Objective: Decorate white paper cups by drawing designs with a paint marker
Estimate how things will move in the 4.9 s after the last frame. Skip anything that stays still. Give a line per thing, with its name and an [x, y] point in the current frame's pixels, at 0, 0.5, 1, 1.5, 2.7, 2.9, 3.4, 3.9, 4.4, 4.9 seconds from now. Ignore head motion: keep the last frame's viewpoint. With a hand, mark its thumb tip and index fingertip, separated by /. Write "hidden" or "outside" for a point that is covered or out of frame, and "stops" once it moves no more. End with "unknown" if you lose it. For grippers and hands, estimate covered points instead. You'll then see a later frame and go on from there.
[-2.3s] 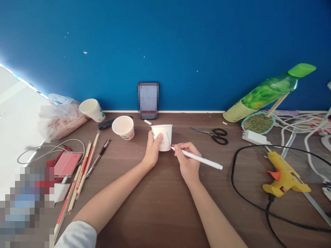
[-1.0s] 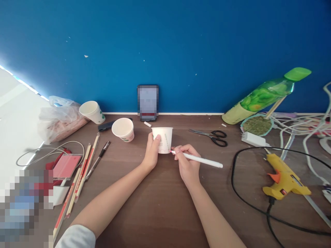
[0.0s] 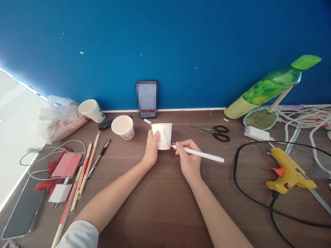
white paper cup with green print: [162, 136] [161, 136] [161, 135] [166, 136] [164, 135] [164, 136] [163, 135] [162, 134] [169, 137] [165, 136]
left hand: [158, 129]/[159, 133] [156, 129]/[158, 132] [155, 129]/[158, 131] [161, 130]/[164, 127] [162, 131]/[160, 132] [162, 131]/[160, 132] [159, 130]/[159, 132] [158, 129]/[159, 132] [170, 135]/[167, 131] [166, 132]/[161, 132]
right hand: [176, 142]/[179, 149] [176, 142]/[179, 149] [175, 144]/[179, 151] [183, 141]/[186, 149] [174, 144]/[177, 150] [174, 143]/[178, 149] [175, 143]/[178, 149] [174, 145]/[178, 152] [181, 141]/[184, 148] [175, 145]/[178, 151]

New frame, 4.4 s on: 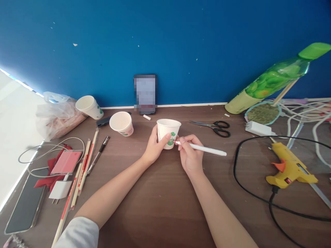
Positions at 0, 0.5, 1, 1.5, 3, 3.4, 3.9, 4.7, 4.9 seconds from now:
left hand: [170, 131]/[166, 127] [165, 128]/[161, 128] [166, 127]/[161, 128] [164, 127]/[161, 128] [163, 127]/[163, 127] [164, 128]/[163, 126] [164, 127]/[163, 126] [161, 126]/[164, 128] [160, 126]/[163, 129]
right hand: [180, 137]/[184, 144] [174, 141]/[177, 147] stops

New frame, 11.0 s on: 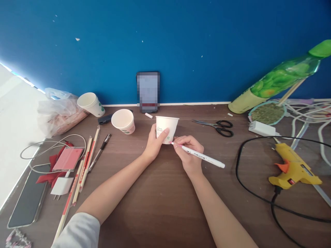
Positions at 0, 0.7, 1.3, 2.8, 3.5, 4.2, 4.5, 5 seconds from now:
white paint marker: [198, 154] [198, 154] [201, 153] [202, 153] [204, 147] [203, 144] [205, 143] [200, 151]
left hand: [168, 128]/[164, 125] [165, 127]/[164, 126] [165, 126]/[165, 126] [163, 126]/[166, 127] [165, 125]/[164, 125] [158, 121]/[169, 123] [167, 127]/[167, 124] [161, 125]/[159, 120]
right hand: [174, 142]/[178, 146] [175, 141]/[179, 145] [177, 143]/[182, 146] [179, 141]/[184, 144] [186, 134]/[190, 139] [193, 134]/[195, 137] [197, 134]/[198, 138] [181, 140]/[183, 141]

